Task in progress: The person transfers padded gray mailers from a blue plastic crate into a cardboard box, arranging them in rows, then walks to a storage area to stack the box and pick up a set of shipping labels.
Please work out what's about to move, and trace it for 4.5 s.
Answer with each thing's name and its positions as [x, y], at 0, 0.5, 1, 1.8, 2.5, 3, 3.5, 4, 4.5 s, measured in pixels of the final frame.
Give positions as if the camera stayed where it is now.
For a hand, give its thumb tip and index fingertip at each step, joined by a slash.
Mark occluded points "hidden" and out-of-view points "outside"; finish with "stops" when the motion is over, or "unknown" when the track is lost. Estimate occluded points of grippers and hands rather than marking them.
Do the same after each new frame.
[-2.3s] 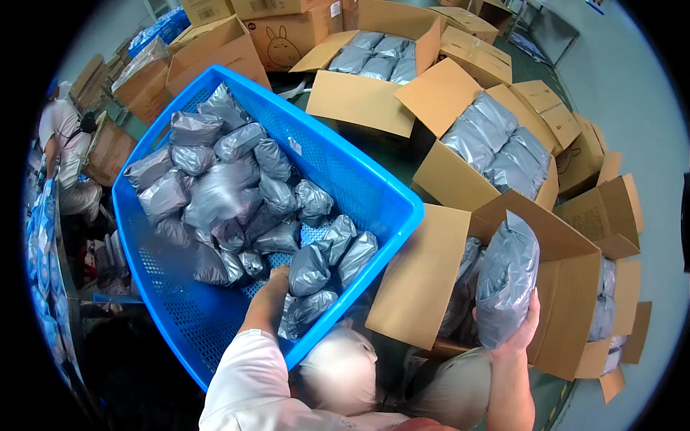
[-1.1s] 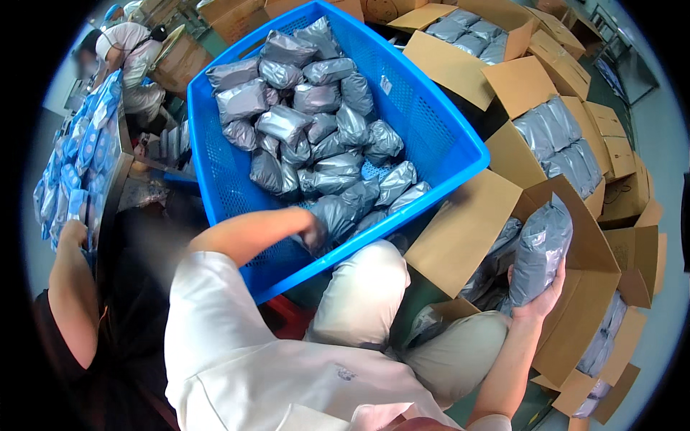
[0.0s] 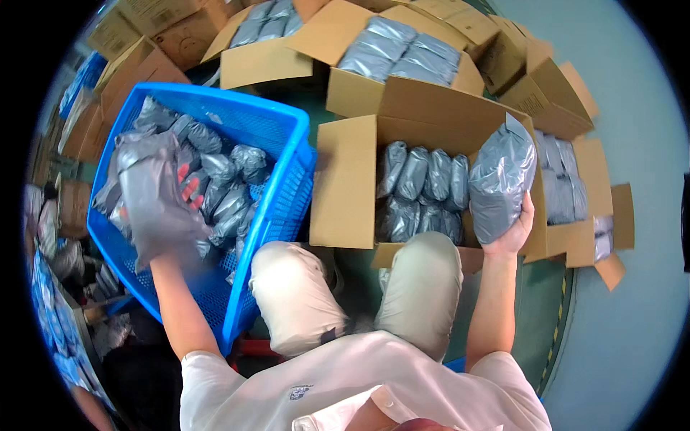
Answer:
gray padded mailer: [501, 181] [490, 187] [453, 222] [453, 223] stops
gray padded mailer: [156, 196] [431, 176] [421, 216] [423, 227] [436, 221] stops
gray padded mailer: hidden hidden hidden hidden hidden [256, 225] [261, 222] [249, 115] [444, 137]
gray padded mailer: hidden hidden hidden hidden hidden hidden [284, 195] [284, 195] [277, 242]
left hand: [130, 207]/[168, 167] [442, 160]/[429, 156] [432, 238]/[416, 211] [422, 228]/[410, 208] [307, 126]/[310, 116] [257, 259]/[244, 248] [267, 237]/[243, 233] [228, 166]/[243, 147] [283, 254]/[266, 238]
right hand: [527, 192]/[507, 172] [477, 210]/[516, 188] [441, 227]/[469, 217] [441, 242]/[466, 218] [453, 194]/[457, 199] [341, 249]/[345, 236] [341, 232]/[345, 216] [292, 162]/[297, 130] [458, 157]/[456, 150]

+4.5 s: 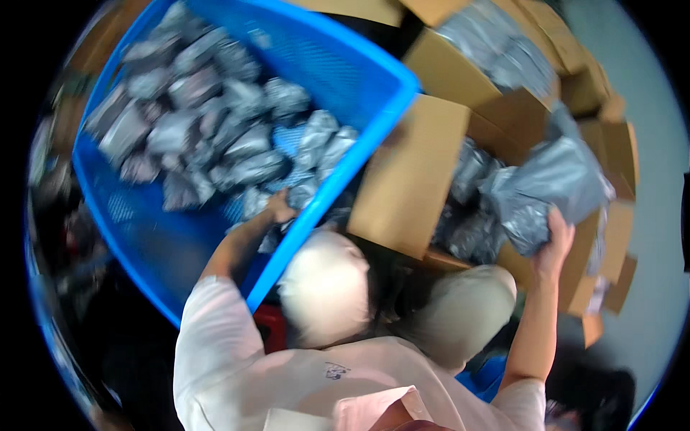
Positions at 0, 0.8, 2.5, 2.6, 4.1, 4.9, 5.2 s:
gray padded mailer: [550, 183] [453, 225] [461, 235] stops
gray padded mailer: [303, 195] [257, 130] [445, 223] stops
gray padded mailer: hidden hidden [246, 153] [246, 153] [549, 203] [541, 222] [532, 208]
gray padded mailer: hidden hidden [245, 211] [245, 211] [240, 206] [547, 208] [503, 192]
left hand: [307, 211]/[291, 185] [211, 152]/[220, 130] [250, 154]/[245, 152] [253, 163]/[246, 155] [262, 195]/[249, 200] [532, 221]/[518, 175] [495, 214]/[481, 186]
right hand: [557, 213]/[552, 200] [450, 223]/[469, 225] [502, 243]/[501, 234] [499, 244]/[499, 233] [560, 223]/[555, 214] [538, 233]/[560, 231] [505, 231]/[526, 222]

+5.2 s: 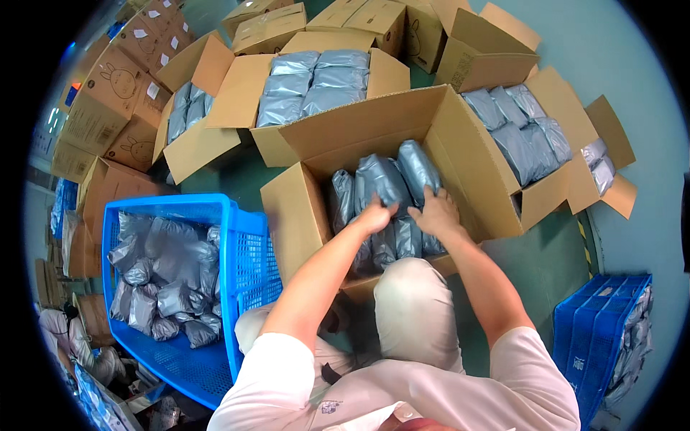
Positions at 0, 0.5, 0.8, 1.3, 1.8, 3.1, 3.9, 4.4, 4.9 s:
gray padded mailer: [385, 183] [395, 173] stops
gray padded mailer: hidden hidden hidden [227, 301] [241, 290] [338, 182] [368, 177] [367, 172] [366, 184]
gray padded mailer: hidden hidden hidden hidden [224, 279] [230, 267] [180, 263] [319, 184] [329, 196]
left hand: [395, 205]/[375, 192] [406, 209]/[402, 188] [379, 220]/[379, 206] [196, 273]/[197, 271] [252, 300]/[242, 279] [229, 258]/[222, 269] [173, 271]/[179, 261] [307, 190]/[298, 186] [333, 276]/[320, 249]
right hand: [412, 209]/[428, 184] [415, 191]/[428, 173] [413, 191]/[421, 175] [360, 219]/[363, 201] [324, 268]/[321, 249] [340, 200]/[353, 171] [372, 189]/[390, 164] [370, 191]/[385, 171] [346, 227]/[340, 196]

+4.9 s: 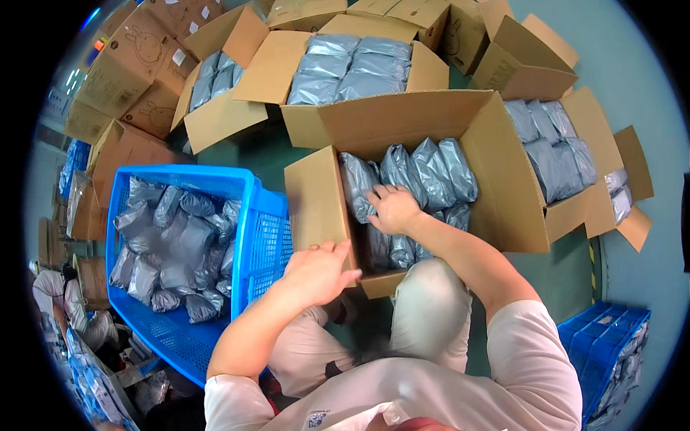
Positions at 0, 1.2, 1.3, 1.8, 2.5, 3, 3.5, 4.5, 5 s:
gray padded mailer: hidden [269, 288] [273, 281] [258, 274] [222, 254] [318, 165] [480, 218] [471, 225] [464, 225]
gray padded mailer: hidden [196, 239] [196, 239] [196, 239] [196, 239] [189, 243] [191, 245] [434, 226] [433, 231]
left hand: [358, 270]/[348, 240] [280, 304]/[272, 276] [283, 298]/[276, 272] [271, 293]/[249, 279] [233, 258]/[242, 251] [210, 226]/[188, 206] [227, 264]/[215, 255] [430, 229]/[422, 222] [430, 235]/[413, 228]
right hand: [372, 219]/[370, 187] [364, 271]/[362, 243] [361, 292]/[359, 264] [337, 289]/[336, 266] [307, 257]/[311, 229] [335, 172]/[321, 165] [487, 210]/[485, 208] [480, 202]/[479, 190] [477, 224]/[471, 215]

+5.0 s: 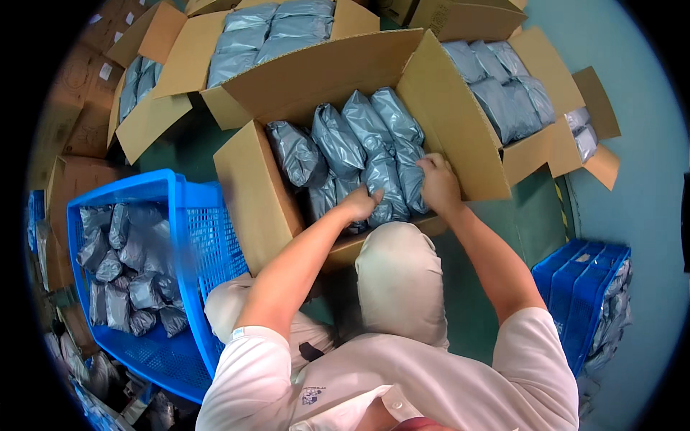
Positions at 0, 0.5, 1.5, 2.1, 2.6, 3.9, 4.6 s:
gray padded mailer: hidden hidden [246, 308] [148, 208] [380, 168] [352, 191] [352, 191]
gray padded mailer: hidden hidden [167, 281] [167, 281] [160, 287] [312, 209] [315, 194]
left hand: [379, 192]/[361, 187] [361, 206]/[353, 202] [254, 315]/[245, 295] [137, 235]/[138, 229] [186, 269]/[170, 275] [334, 218]/[288, 181] [337, 212]/[310, 186]
right hand: [427, 172]/[419, 163] [389, 180]/[399, 174] [342, 166]/[347, 161] [159, 181]/[173, 165] [385, 159]/[404, 131] [356, 214]/[372, 194] [355, 216]/[372, 197]

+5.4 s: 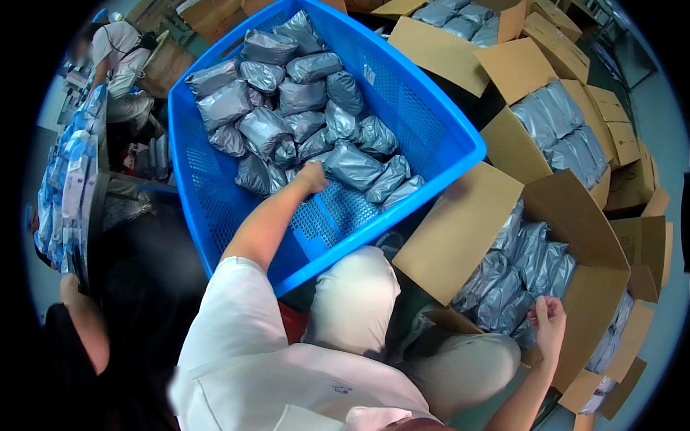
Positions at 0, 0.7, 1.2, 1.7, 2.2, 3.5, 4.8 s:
gray padded mailer: [354, 165] [360, 134] [567, 214] [569, 274] stops
gray padded mailer: [264, 129] [264, 129] [260, 122] [302, 113] [569, 246] [549, 253] [549, 253]
gray padded mailer: [344, 92] [344, 92] [344, 92] [344, 92] [344, 92] [342, 93] [515, 221]
left hand: [321, 176]/[320, 162] [357, 135]/[354, 110] [289, 120]/[254, 125] [279, 102]/[287, 107] [556, 276]/[564, 211] [335, 90]/[332, 89] [344, 157]/[343, 152]
right hand: [541, 297]/[537, 302] [483, 209]/[502, 170] [574, 242]/[588, 218] [558, 279]/[586, 276] [557, 267]/[579, 270] [548, 285]/[573, 274] [494, 261]/[518, 233]

